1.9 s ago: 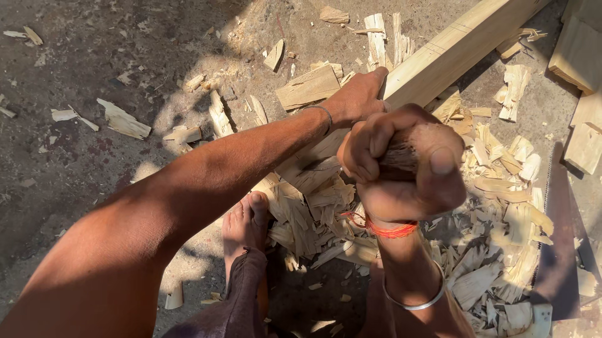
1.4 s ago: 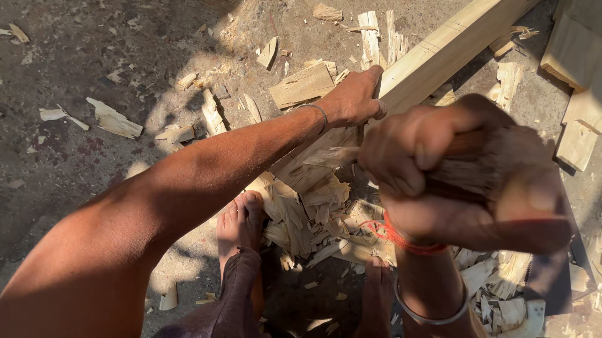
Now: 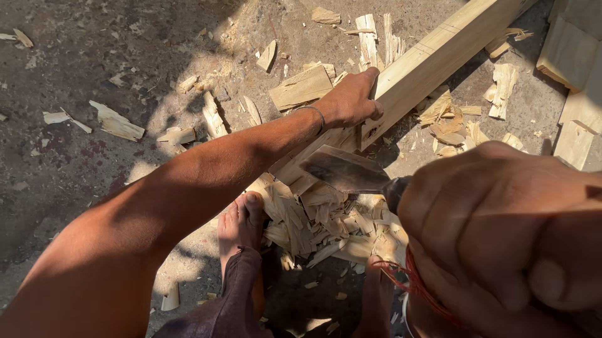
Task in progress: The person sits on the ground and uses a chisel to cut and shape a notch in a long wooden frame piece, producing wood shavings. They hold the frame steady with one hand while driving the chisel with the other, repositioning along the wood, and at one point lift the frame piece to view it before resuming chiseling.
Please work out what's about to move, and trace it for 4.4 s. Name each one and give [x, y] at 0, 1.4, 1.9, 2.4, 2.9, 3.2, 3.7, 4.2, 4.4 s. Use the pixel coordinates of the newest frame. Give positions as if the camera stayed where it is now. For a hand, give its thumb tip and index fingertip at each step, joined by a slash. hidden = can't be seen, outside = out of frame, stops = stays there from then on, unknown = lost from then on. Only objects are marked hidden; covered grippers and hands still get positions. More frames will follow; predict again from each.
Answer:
wooden-handled chisel: [395, 191] [424, 180] [401, 169] [374, 168] [336, 160] [390, 166] [387, 195] [341, 169] [372, 190]
right hand: [457, 225]/[370, 188] [505, 194]/[401, 182] [491, 202]/[387, 163] [417, 177]/[382, 141] [350, 133]/[347, 155] [433, 189]/[387, 163] [408, 196]/[357, 165] [375, 193]/[327, 165] [374, 210]/[348, 184]

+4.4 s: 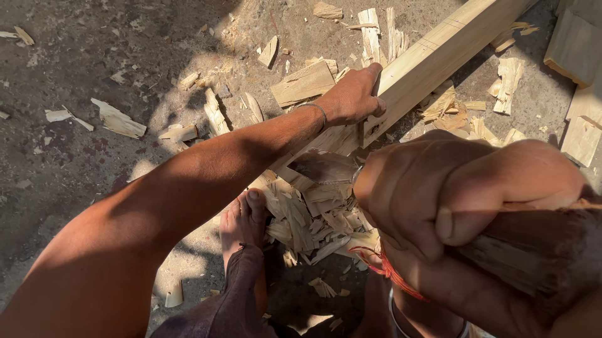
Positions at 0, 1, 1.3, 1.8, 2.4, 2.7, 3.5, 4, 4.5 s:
wooden-handled chisel: [376, 185] [360, 187] [403, 174] [399, 173] [340, 167] [387, 168] [392, 150] [393, 166] [350, 156]
right hand: [379, 205]/[352, 179] [392, 199]/[340, 165] [494, 214]/[417, 212] [457, 208]/[392, 195] [349, 158]/[319, 168] [421, 180]/[366, 158] [441, 164]/[403, 161] [438, 193]/[385, 154] [360, 135]/[341, 154]

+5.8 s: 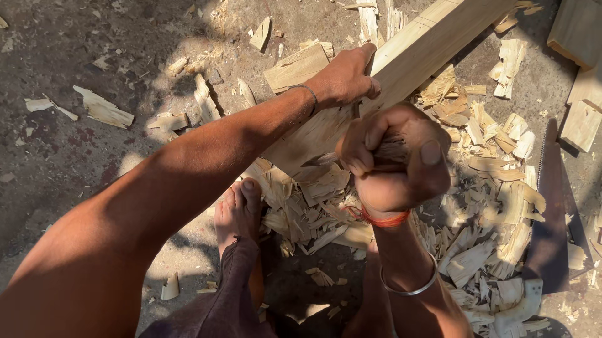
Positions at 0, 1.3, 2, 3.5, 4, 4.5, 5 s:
wooden-handled chisel: [376, 155] [361, 153] [445, 152] [591, 190] outside outside outside
long notched wooden frame piece: [398, 67] [394, 66] [417, 72] [439, 81] [445, 76] [441, 71] [441, 71]
left hand: [373, 90]/[366, 67] [372, 95]/[367, 65] [386, 111]/[382, 82] [322, 193]/[335, 163] [318, 181]/[332, 155] [305, 160]/[317, 137] [312, 155]/[319, 135]
right hand: [423, 148]/[359, 151] [378, 144]/[340, 153] outside/[487, 126] [555, 137]/[561, 171] [568, 130]/[583, 166] [584, 136]/[583, 164] [580, 132]/[588, 170]

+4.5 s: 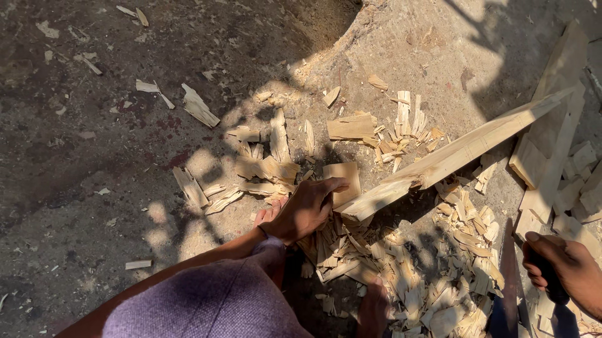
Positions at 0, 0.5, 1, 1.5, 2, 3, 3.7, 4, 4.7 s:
wooden-handled chisel: [556, 291] [554, 292] [549, 292] [560, 192] [448, 216] [444, 192] [466, 195] [464, 188] [463, 183]
long notched wooden frame piece: [444, 162] [444, 162] [444, 162] [444, 162] [437, 161] [420, 154] stops
left hand: [329, 198]/[346, 181] [342, 194]/[351, 179] [381, 153]/[400, 141] [435, 157]/[409, 132] [419, 188]/[420, 159] [411, 159]/[414, 138] stops
right hand: [530, 234]/[528, 256] [527, 232]/[532, 262] [537, 229]/[534, 253] outside/[584, 178] [572, 200]/[497, 208] [455, 237]/[498, 197] [474, 233]/[496, 213] [473, 210]/[487, 196] [462, 190]/[468, 182]

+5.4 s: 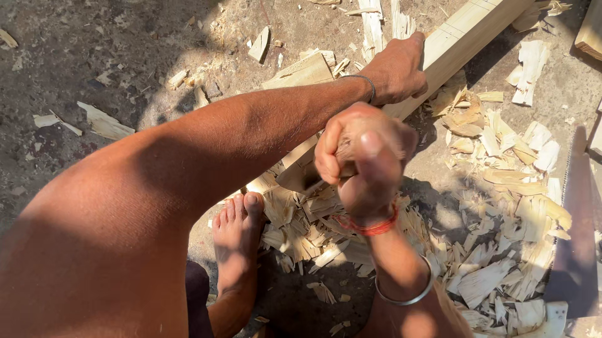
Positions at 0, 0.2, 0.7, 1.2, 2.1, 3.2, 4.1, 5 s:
wooden-handled chisel: [353, 155] [399, 175] [423, 179] [401, 171] [391, 173] [389, 202] [372, 190] [395, 195]
right hand: [414, 147]/[359, 157] [528, 189]/[425, 185] [522, 206]/[422, 186] [463, 179]/[393, 167] [450, 182]/[392, 164] [370, 222]/[383, 184] [413, 191]/[369, 188] [426, 218]/[404, 192]

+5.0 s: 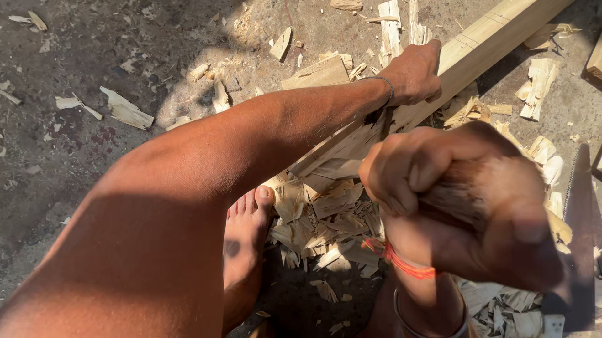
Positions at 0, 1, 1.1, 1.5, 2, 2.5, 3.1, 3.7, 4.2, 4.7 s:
wooden-handled chisel: [419, 186] [438, 217] [371, 192] [382, 194] [362, 186] [411, 210] [403, 196] [435, 169] [447, 175] [418, 191]
right hand: [452, 204]/[424, 185] [494, 256]/[402, 221] [455, 235]/[377, 196] [433, 218]/[370, 188] [405, 188]/[357, 178] [472, 212]/[391, 202] [451, 195]/[377, 196] [525, 168]/[423, 168] [494, 175]/[413, 170] [452, 193]/[386, 196]

